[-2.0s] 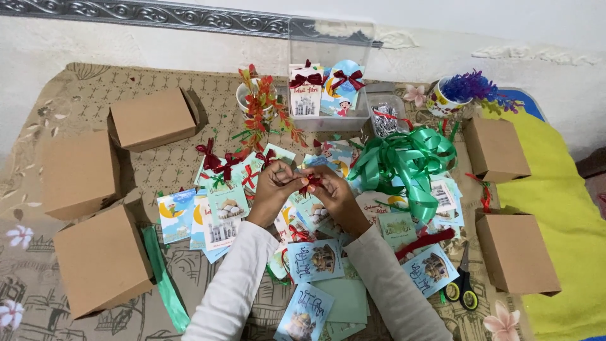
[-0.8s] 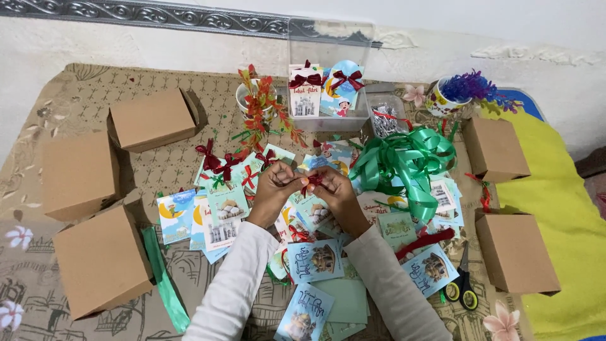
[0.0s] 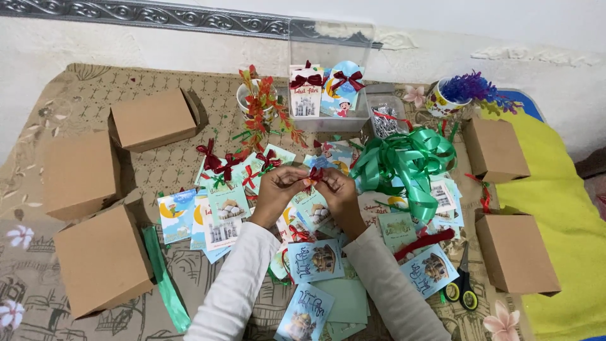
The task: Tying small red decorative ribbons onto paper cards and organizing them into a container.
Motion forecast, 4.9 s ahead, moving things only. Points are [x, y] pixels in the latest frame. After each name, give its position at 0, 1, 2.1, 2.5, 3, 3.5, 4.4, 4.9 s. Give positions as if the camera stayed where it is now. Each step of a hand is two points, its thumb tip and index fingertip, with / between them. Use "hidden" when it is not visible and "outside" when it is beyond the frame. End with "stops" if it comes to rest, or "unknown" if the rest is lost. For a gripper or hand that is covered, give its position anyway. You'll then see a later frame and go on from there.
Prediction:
left hand: [312, 181]/[308, 173] [311, 181]/[309, 176] [306, 180]/[308, 173] [305, 181]/[307, 172] [307, 179]/[308, 173] [307, 176]/[308, 173] [308, 182]/[310, 180] [298, 193]/[296, 181]
right hand: [314, 178]/[313, 179] [314, 177]/[316, 183] [315, 180]/[313, 181] [313, 180]/[310, 180] [314, 181]/[310, 181] [310, 179]/[308, 182] [309, 182]/[313, 185] [325, 173]/[327, 174]

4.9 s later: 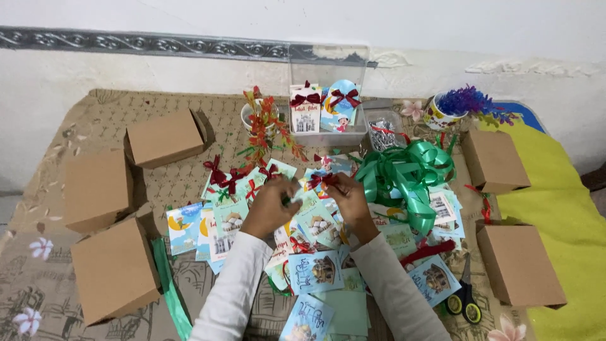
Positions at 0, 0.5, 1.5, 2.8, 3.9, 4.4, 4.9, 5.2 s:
pale green card with mosque picture: [316, 222] [316, 219] [311, 208] [312, 211] [322, 215] [315, 210] [319, 211] [321, 212]
left hand: [298, 205]/[296, 194] [299, 197]/[299, 191] [310, 193]/[304, 194] [311, 205]/[314, 175] [314, 198]/[310, 177] [312, 192]/[304, 171] [317, 198]/[307, 176] [319, 196]/[308, 179]
right hand: [325, 186]/[326, 187] [315, 189]/[318, 183] [318, 183]/[319, 183] [333, 176]/[336, 172] [322, 187]/[322, 186] [315, 186]/[321, 187] [323, 179]/[326, 177] [322, 181]/[326, 177]

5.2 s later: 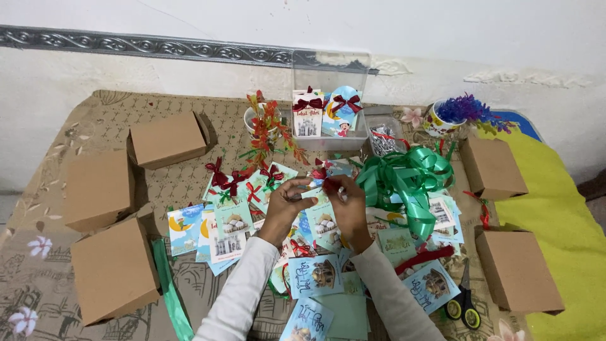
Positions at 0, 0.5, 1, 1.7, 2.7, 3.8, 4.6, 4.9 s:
small dark red ribbon bow: [330, 187] [327, 189] [327, 191] [318, 191] [312, 192] stops
pale green card with mosque picture: [322, 215] [320, 214] [319, 215] [317, 216] [312, 214] stops
left hand: [321, 199]/[310, 182] [320, 198]/[311, 183] [319, 198]/[311, 185] [317, 196]/[310, 187] [313, 194]/[310, 182] [309, 191]/[306, 183] [311, 191]/[309, 184] [317, 192]/[314, 180]
right hand: [324, 185]/[327, 181] [321, 191]/[324, 182] [323, 191]/[325, 184] [319, 191]/[319, 189] [311, 192]/[314, 185] [312, 194]/[310, 187] [318, 193]/[312, 188] [320, 193]/[316, 185]

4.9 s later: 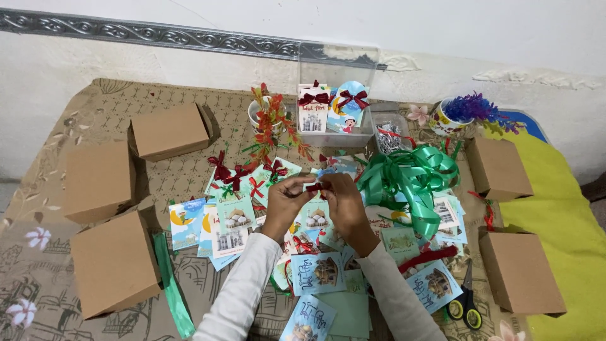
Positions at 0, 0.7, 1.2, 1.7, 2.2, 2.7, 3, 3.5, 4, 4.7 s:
pale green card with mosque picture: [315, 209] [319, 212] [321, 211] [324, 213] [326, 215] [323, 212] [325, 214] [325, 215] [327, 216] [327, 212]

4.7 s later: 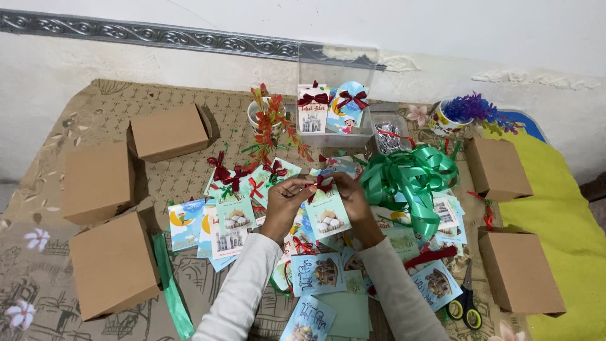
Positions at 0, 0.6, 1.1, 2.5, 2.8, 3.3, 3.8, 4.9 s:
left hand: [316, 186]/[315, 181] [317, 184]/[316, 179] [320, 189]/[307, 180] [314, 184]/[302, 178] [317, 187]/[303, 178] [323, 189]/[310, 179] [312, 182]/[300, 176] [316, 186]/[302, 176]
right hand: [327, 191]/[327, 176] [335, 188]/[326, 186] [325, 188]/[317, 189] [331, 181]/[329, 196] [322, 192]/[321, 186] [329, 193]/[321, 193] [317, 193]/[321, 183] [315, 192]/[312, 186]

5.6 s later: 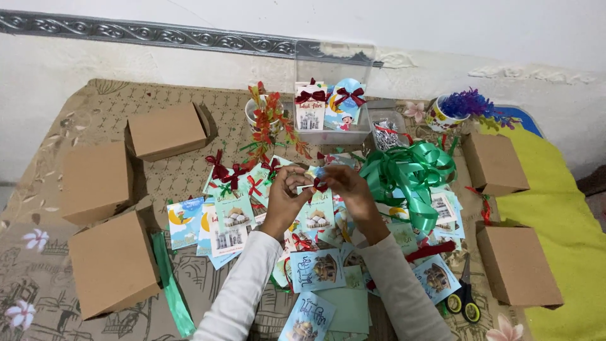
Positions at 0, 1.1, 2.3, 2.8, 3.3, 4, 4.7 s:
small dark red ribbon bow: [319, 186] [315, 187] [320, 183] [314, 178] [319, 168] [357, 138] [353, 97]
pale green card with mosque picture: [317, 208] [317, 208] [318, 205] [311, 199] [317, 185] [347, 150] [348, 112]
left hand: [315, 187]/[304, 172] [313, 186]/[305, 169] [312, 190]/[306, 173] [310, 184]/[300, 174] [310, 184]/[305, 182] [313, 187]/[312, 192] [312, 185]/[310, 193]
right hand: [329, 181]/[327, 168] [320, 185]/[319, 181] [324, 181]/[323, 183] [317, 181]/[320, 183] [323, 183]/[327, 185] [365, 154]/[362, 156] [361, 117]/[364, 121]

